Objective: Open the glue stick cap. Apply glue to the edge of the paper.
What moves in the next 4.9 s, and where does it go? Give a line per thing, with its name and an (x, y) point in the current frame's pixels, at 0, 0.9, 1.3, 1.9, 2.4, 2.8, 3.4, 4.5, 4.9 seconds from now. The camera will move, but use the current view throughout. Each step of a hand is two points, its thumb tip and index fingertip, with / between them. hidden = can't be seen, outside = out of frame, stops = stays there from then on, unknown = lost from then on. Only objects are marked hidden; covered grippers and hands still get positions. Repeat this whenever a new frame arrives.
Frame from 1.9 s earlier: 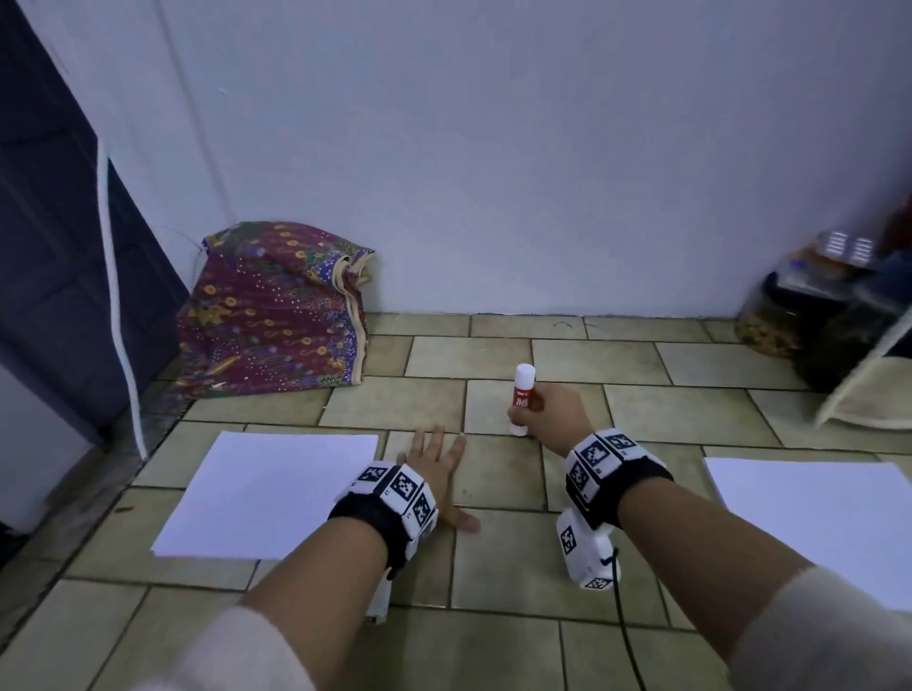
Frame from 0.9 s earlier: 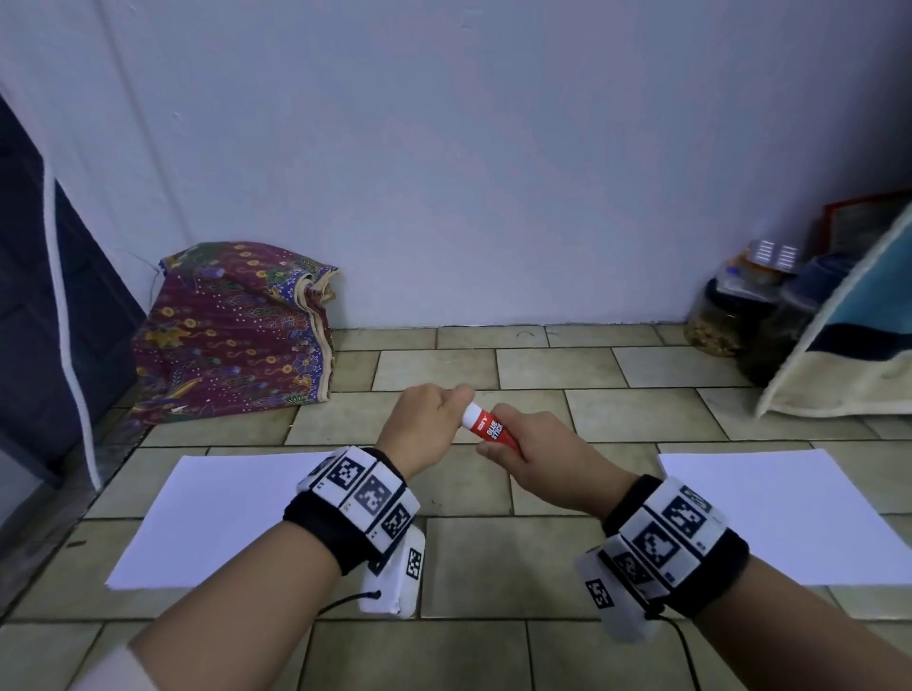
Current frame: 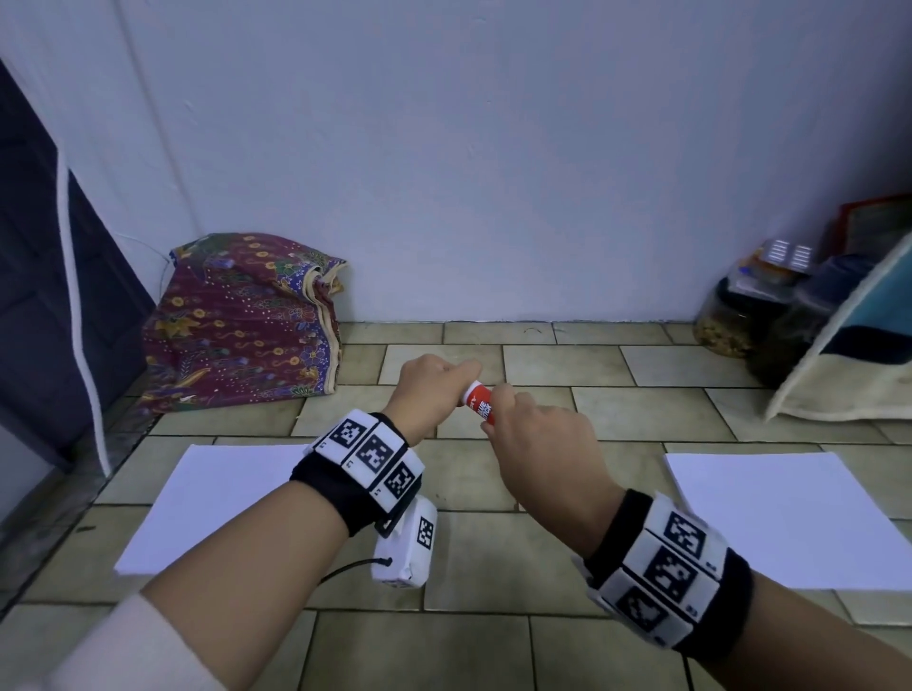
red and white glue stick: (484, 406) (522, 440) (521, 433) (503, 415) (513, 419) (505, 423) (499, 427) (645, 458) (688, 474)
small white glue cap: (467, 392) (409, 388) stops
left hand: (471, 365)/(446, 392) (406, 393)/(406, 388) (413, 392)/(407, 359) (500, 393)/(500, 395) (500, 413)/(510, 394) (499, 410)/(501, 398) (491, 417)/(495, 402) (481, 470)/(466, 427) (373, 491)/(373, 450)
right hand: (494, 487)/(510, 451) (500, 443)/(515, 435) (502, 438)/(511, 426) (495, 440)/(505, 404) (550, 425)/(531, 427) (541, 423)/(525, 473) (522, 442)/(516, 465) (628, 477)/(638, 477) (681, 501)/(686, 494)

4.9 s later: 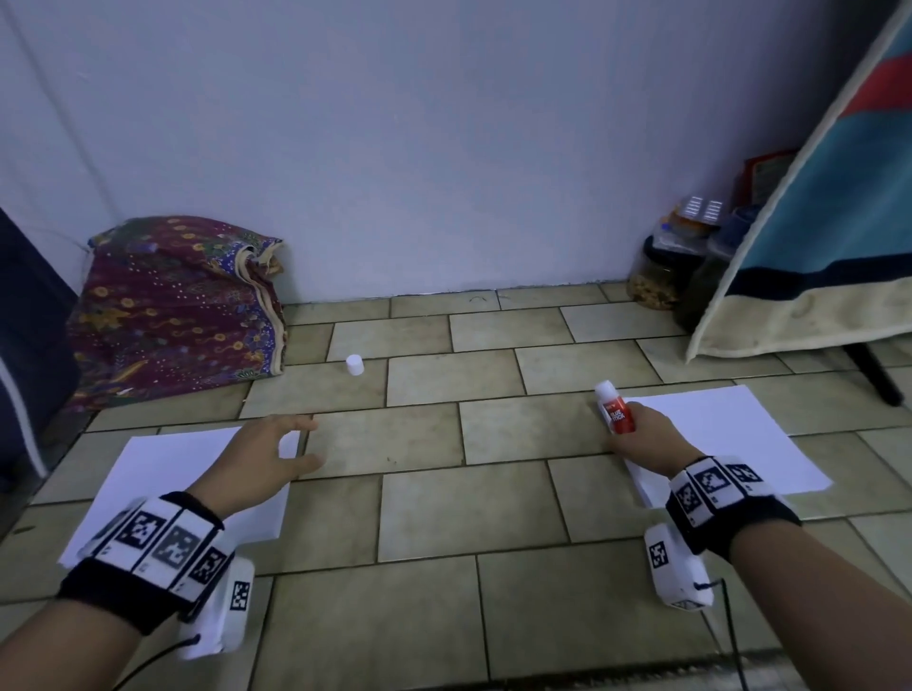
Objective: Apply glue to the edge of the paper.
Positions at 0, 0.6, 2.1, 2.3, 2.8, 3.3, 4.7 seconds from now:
red and white glue stick: (617, 415) (618, 416) (527, 375) (502, 375) (492, 391) (535, 434) (475, 372)
white paper sheet: (185, 482) (187, 483) (449, 471) (448, 470) (447, 469) (449, 469) (465, 473)
left hand: (321, 459)/(319, 421) (269, 508)/(224, 458) (486, 473)/(469, 426) (486, 470)/(464, 423) (488, 471)/(464, 416) (480, 465)/(476, 404) (473, 477)/(459, 406)
right hand: (612, 439)/(616, 433) (614, 446)/(616, 430) (516, 386)/(526, 369) (498, 387)/(500, 368) (501, 390)/(488, 384) (537, 440)/(526, 431) (481, 379)/(475, 369)

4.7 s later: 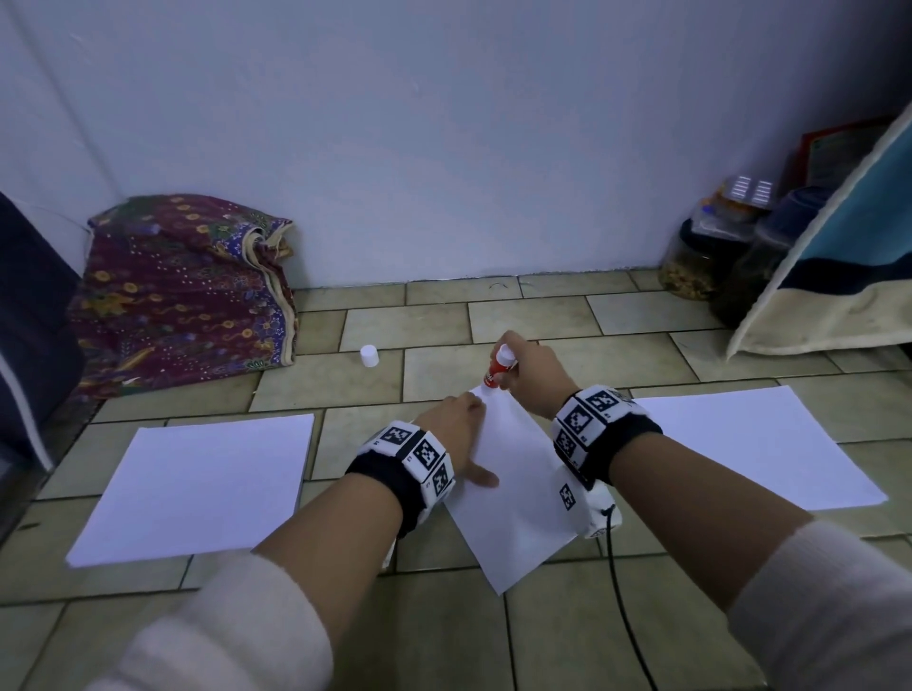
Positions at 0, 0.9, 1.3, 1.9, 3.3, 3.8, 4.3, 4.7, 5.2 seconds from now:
red and white glue stick: (499, 368) (593, 468) (611, 443) (553, 382) (593, 447) (561, 387) (506, 379) (552, 420) (626, 479)
white paper sheet: (492, 482) (521, 495) (520, 496) (502, 494) (500, 503) (536, 508) (523, 500) (532, 503) (547, 511)
left hand: (497, 481)/(480, 403) (494, 479)/(502, 410) (495, 474)/(466, 404) (503, 472)/(504, 423) (494, 457)/(524, 422) (505, 473)/(500, 421) (502, 473)/(490, 411) (504, 472)/(491, 407) (492, 462)/(489, 417)
right hand: (505, 375)/(499, 365) (605, 465)/(591, 465) (608, 422)/(596, 422) (549, 380)/(559, 365) (585, 435)/(590, 427) (561, 372)/(563, 383) (517, 377)/(506, 367) (551, 419)/(544, 404) (623, 473)/(617, 460)

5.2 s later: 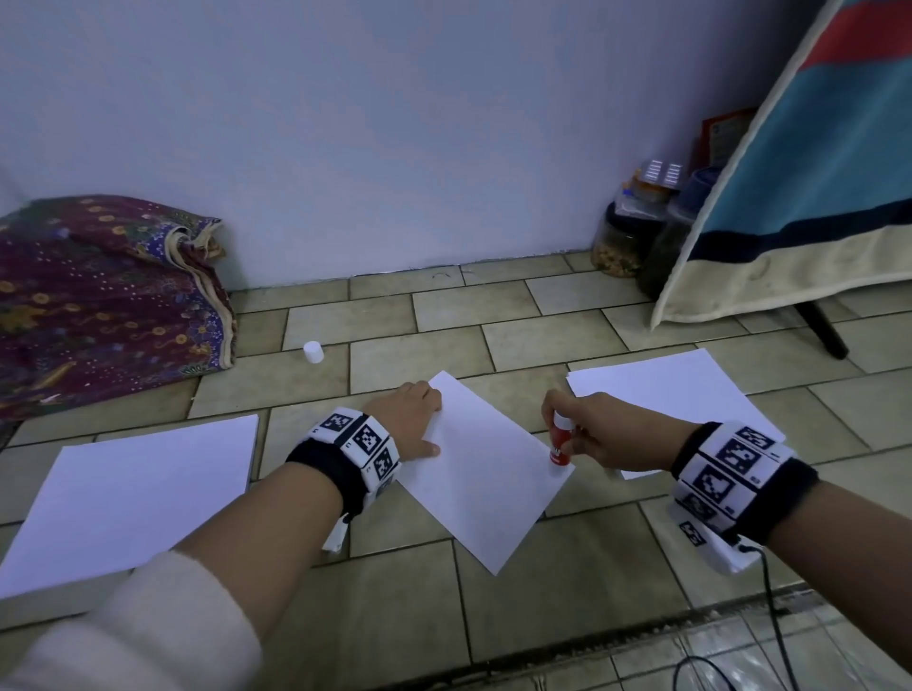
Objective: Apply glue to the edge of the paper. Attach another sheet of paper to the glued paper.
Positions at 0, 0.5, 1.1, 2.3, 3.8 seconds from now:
red and white glue stick: (561, 443) (558, 349) (366, 351) (335, 353) (335, 353)
white paper sheet: (470, 467) (443, 463) (404, 459) stops
white paper sheet: (673, 405) (673, 405) (673, 405) (661, 407) (465, 430)
left hand: (441, 444)/(437, 401) (417, 465)/(397, 413) (404, 477)/(380, 404) (406, 497)/(366, 404) (422, 494)/(374, 405)
right hand: (561, 439)/(554, 428) (566, 360)/(555, 354) (364, 367)/(369, 341) (598, 456)/(614, 359) (407, 450)/(433, 403)

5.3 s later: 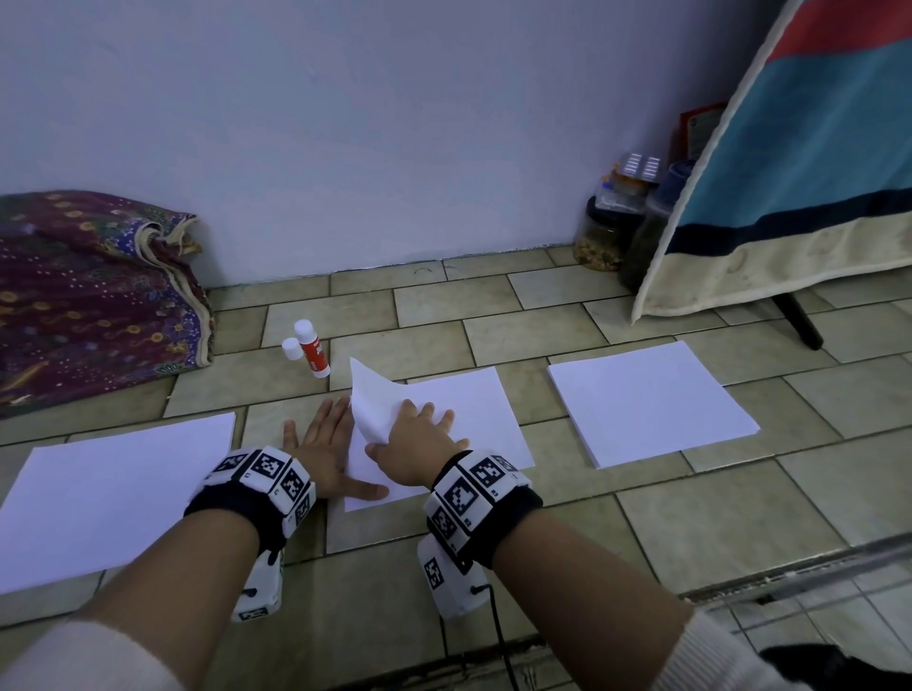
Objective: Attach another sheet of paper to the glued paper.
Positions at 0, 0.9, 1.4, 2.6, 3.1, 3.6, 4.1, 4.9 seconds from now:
left hand: (390, 489)/(354, 401) (393, 511)/(333, 398) (374, 508)/(326, 402) (364, 451)/(330, 400) (360, 496)/(332, 400) (359, 493)/(331, 402) (358, 485)/(330, 402) (365, 491)/(336, 400)
right hand: (372, 445)/(413, 401) (367, 467)/(401, 419) (370, 476)/(385, 423) (367, 493)/(392, 417) (382, 468)/(386, 423) (394, 477)/(386, 423) (379, 493)/(388, 421) (384, 494)/(390, 424)

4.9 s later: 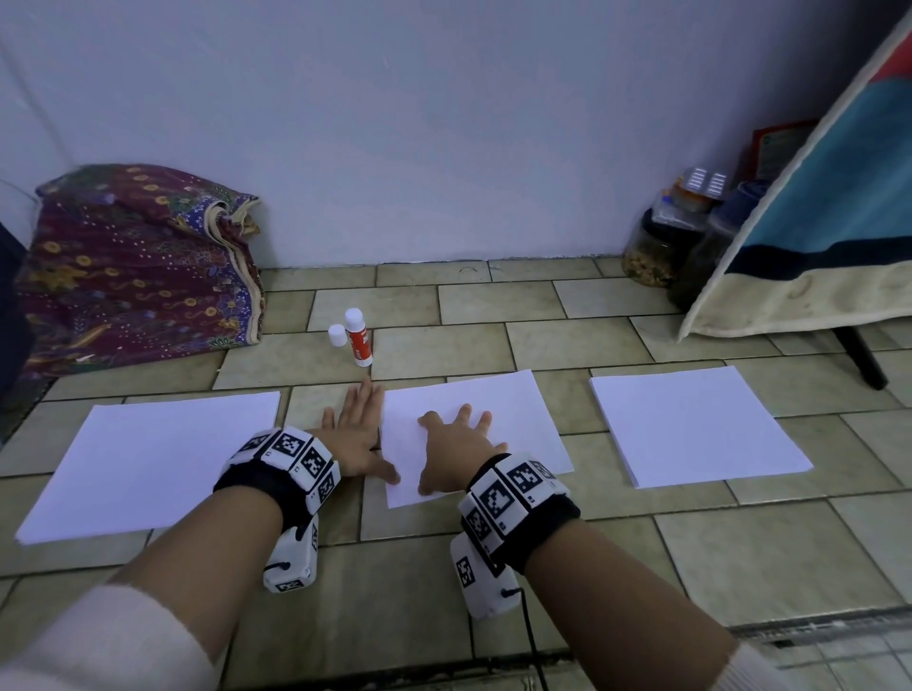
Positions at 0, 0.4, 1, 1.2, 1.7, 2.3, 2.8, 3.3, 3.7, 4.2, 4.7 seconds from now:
white paper sheet: (475, 436) (476, 436) (475, 435) (475, 435) (475, 437) (473, 441) (470, 448) (446, 477) (479, 475) (489, 465) (483, 467)
left hand: (398, 482)/(376, 389) (405, 493)/(384, 392) (406, 500)/(380, 393) (407, 501)/(381, 392) (405, 507)/(382, 391) (412, 495)/(382, 392) (428, 471)/(383, 393) (424, 446)/(420, 412) (416, 438)/(418, 404) (419, 452)/(417, 402) (419, 459)/(417, 401)
right hand: (419, 488)/(428, 420) (424, 473)/(425, 415) (419, 473)/(426, 401) (420, 462)/(433, 398) (413, 461)/(433, 407) (412, 446)/(421, 394) (493, 452)/(511, 398) (432, 475)/(442, 410) (437, 463)/(425, 422) (438, 419)/(467, 376) (444, 409)/(464, 367)

